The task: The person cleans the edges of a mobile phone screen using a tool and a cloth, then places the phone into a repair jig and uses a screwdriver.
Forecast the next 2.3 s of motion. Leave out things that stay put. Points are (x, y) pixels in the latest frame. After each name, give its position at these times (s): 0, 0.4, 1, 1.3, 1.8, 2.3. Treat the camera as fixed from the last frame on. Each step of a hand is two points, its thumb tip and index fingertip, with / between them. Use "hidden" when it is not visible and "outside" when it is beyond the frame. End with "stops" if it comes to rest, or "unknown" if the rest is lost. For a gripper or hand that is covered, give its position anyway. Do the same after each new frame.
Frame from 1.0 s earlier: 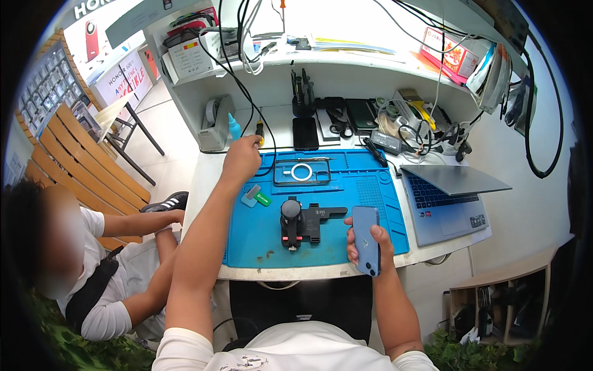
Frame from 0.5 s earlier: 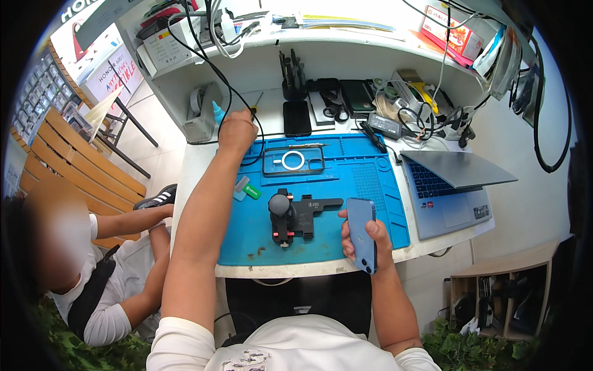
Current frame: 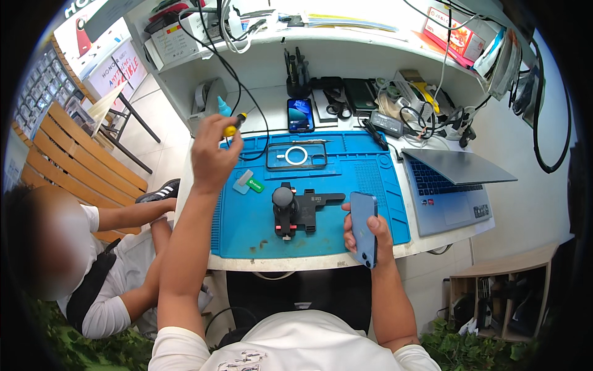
yellow and black screwdriver: (236, 125) (209, 180) (231, 137) (247, 134) (247, 127) (251, 125)
left hand: (235, 133)/(233, 119) (202, 171)/(185, 145) (240, 139)/(223, 126) (247, 137)/(251, 125) (251, 138)/(255, 123) (250, 195)/(247, 176)

